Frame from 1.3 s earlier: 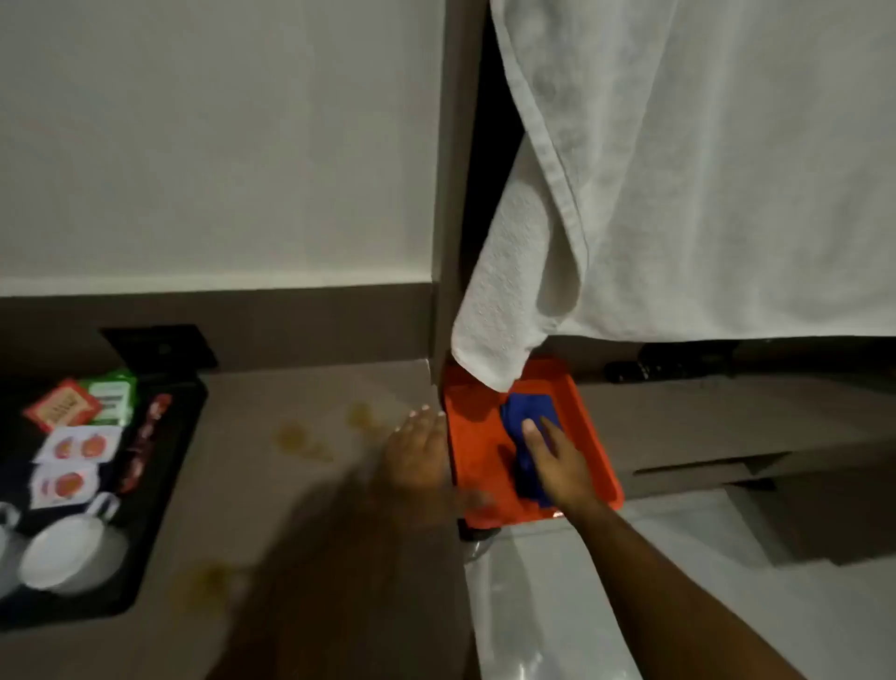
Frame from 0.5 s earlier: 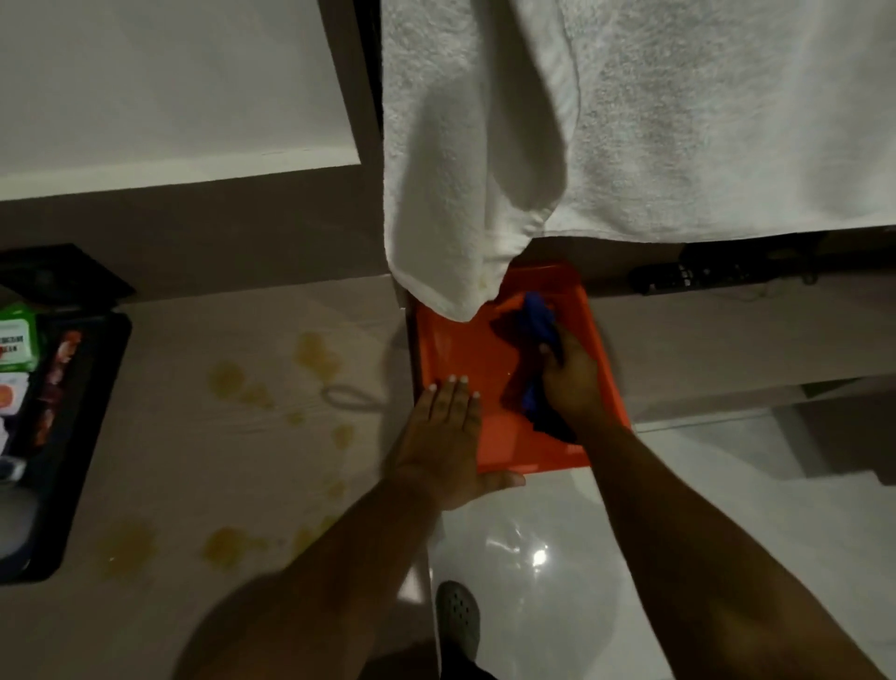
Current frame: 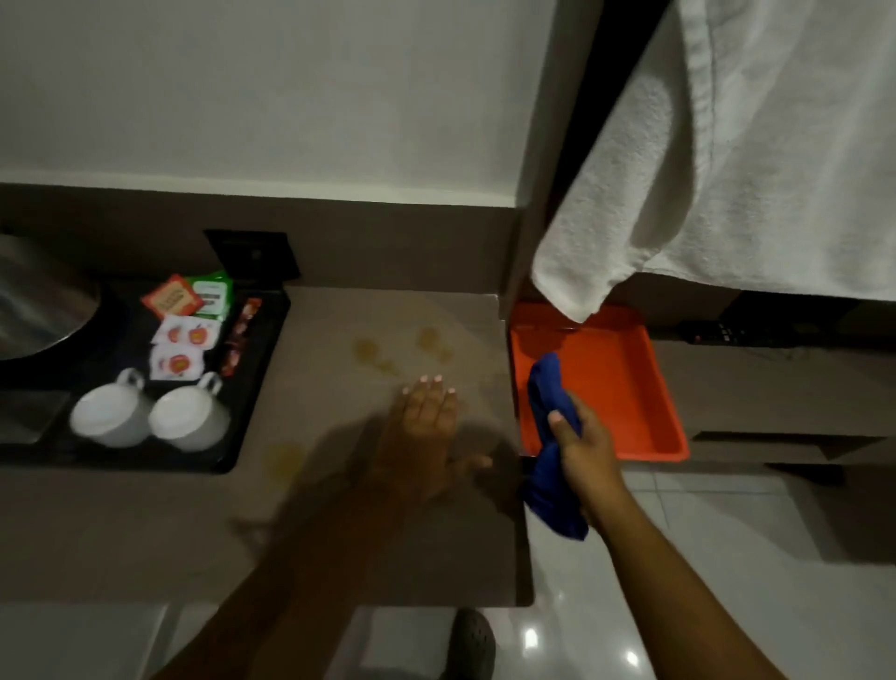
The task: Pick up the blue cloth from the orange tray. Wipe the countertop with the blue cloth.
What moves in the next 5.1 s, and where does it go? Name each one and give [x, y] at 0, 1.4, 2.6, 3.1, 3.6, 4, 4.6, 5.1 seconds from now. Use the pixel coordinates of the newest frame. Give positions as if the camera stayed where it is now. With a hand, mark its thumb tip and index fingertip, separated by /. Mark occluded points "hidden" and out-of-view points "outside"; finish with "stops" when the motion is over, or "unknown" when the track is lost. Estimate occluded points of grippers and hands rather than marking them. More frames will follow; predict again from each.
blue cloth: [553, 447] [439, 452] [320, 449] [313, 449] [357, 442] [297, 530] [304, 511] [378, 404]
left hand: [489, 456]/[452, 383] [142, 507]/[101, 485] [138, 514]/[98, 485] [136, 509]/[97, 482] [137, 509]/[98, 482] [143, 511]/[105, 490] [155, 498]/[100, 491] [151, 494]/[93, 486]
right hand: [553, 412]/[558, 384] [430, 435]/[452, 403] [305, 434]/[332, 397] [296, 431]/[325, 397] [347, 427]/[372, 395] [296, 529]/[289, 480] [285, 513]/[294, 456] [360, 396]/[386, 363]

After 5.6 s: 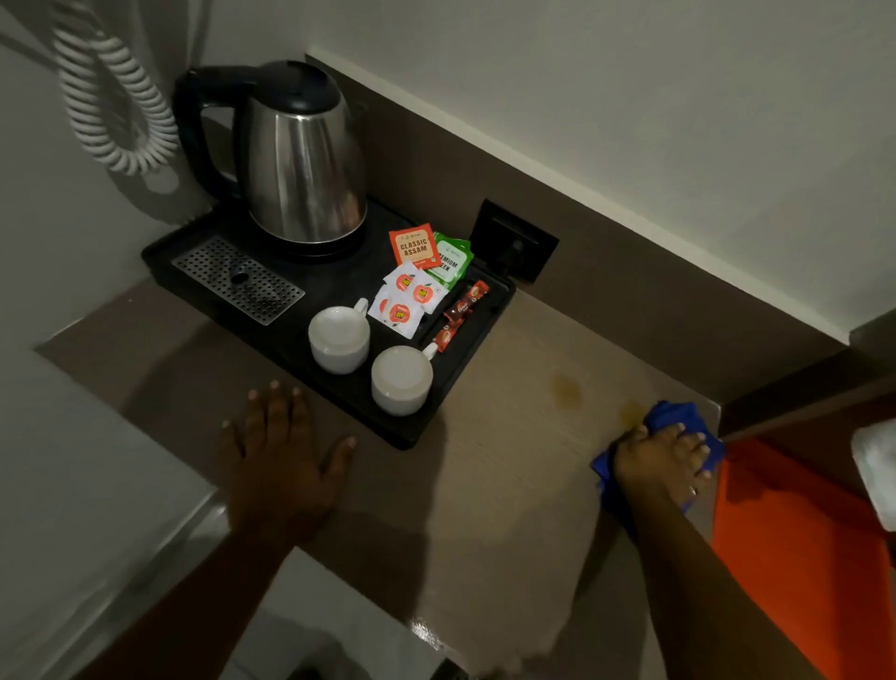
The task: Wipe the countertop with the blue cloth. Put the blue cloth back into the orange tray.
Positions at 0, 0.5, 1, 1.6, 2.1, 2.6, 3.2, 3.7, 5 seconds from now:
blue cloth: [658, 456] [653, 450] [533, 394] [521, 421] [629, 603] [445, 585] [644, 534] [618, 418] [891, 634]
left hand: [347, 436]/[294, 394] [348, 439]/[296, 399] [348, 435]/[293, 391] [343, 442]/[293, 402] [338, 446]/[289, 400] [346, 446]/[298, 403] [345, 445]/[297, 401] [346, 440]/[297, 397] [790, 632]/[774, 532]
right hand: [644, 431]/[681, 429] [643, 438]/[668, 420] [522, 387]/[529, 355] [503, 407]/[540, 388] [607, 588]/[660, 588] [431, 592]/[444, 526] [630, 509]/[663, 485] [598, 399]/[629, 383] outside

